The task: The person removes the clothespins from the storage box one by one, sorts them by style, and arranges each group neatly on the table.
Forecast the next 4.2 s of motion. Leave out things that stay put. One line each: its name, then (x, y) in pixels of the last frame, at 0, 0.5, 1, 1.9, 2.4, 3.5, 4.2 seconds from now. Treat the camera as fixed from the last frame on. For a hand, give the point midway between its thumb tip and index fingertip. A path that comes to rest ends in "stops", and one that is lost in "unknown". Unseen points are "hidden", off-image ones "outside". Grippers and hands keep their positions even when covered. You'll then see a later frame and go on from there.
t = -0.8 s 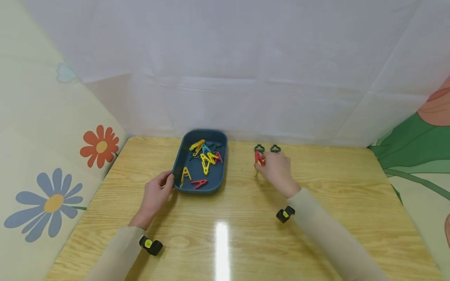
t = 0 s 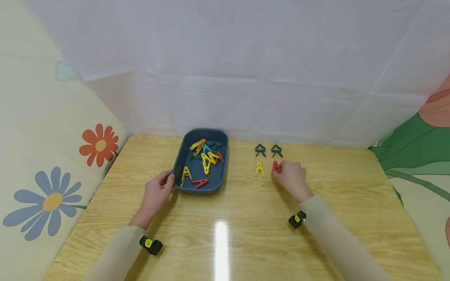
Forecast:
right hand: (260, 171) (260, 174) (260, 174) (250, 162) (228, 155) (196, 156) (198, 159)

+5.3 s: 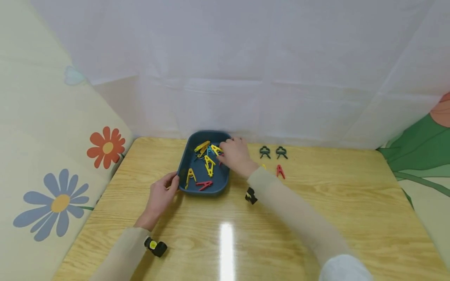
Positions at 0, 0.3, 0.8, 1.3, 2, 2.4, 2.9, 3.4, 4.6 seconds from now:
bright yellow clothespin: (217, 150) (228, 148) (253, 152) (276, 159) (295, 170) (294, 172) (294, 172) (293, 172) hidden
right hand: (206, 155) (215, 152) (238, 156) (261, 162) (279, 173) (278, 174) (278, 175) (278, 175) (251, 156)

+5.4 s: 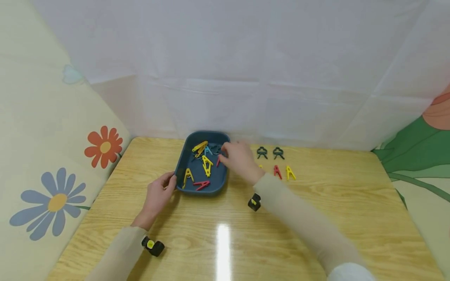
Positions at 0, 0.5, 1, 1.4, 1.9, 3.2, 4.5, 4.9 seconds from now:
red clothespin: (202, 185) (202, 185) (202, 185) (202, 185) (197, 183) (240, 155) (303, 166) (309, 169)
right hand: (207, 154) (193, 163) (184, 179) (183, 187) (182, 186) (222, 153) (288, 162) (296, 168)

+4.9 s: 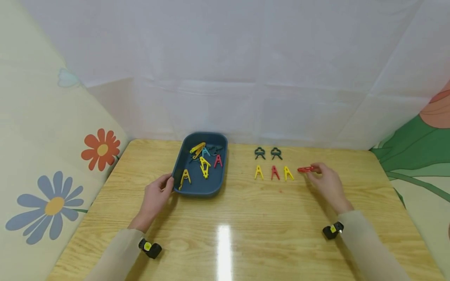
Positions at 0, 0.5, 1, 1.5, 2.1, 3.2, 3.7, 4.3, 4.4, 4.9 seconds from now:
right hand: (294, 168) (289, 178) (287, 179) (287, 177) (282, 164) (231, 151) (206, 155) (199, 160) stops

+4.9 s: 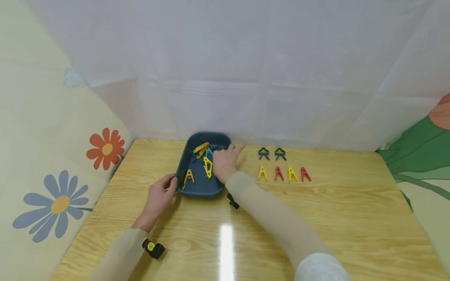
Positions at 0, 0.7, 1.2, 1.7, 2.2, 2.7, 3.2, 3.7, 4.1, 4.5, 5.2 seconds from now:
red clothespin: hidden hidden (214, 158) (218, 153) (233, 150) (267, 153) (294, 161) (316, 169) (319, 174) (318, 174) (316, 175)
right hand: (205, 161) (206, 165) (203, 162) (206, 158) (219, 153) (252, 157) (279, 163) (299, 171) (303, 175) stops

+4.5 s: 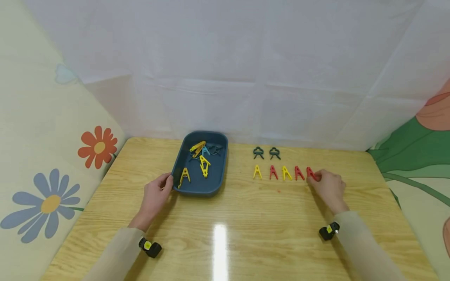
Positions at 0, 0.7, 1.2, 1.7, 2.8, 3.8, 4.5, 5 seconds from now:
right hand: (295, 176) (294, 176) (295, 170) (276, 162) (213, 153) (174, 172) (170, 178) (171, 178)

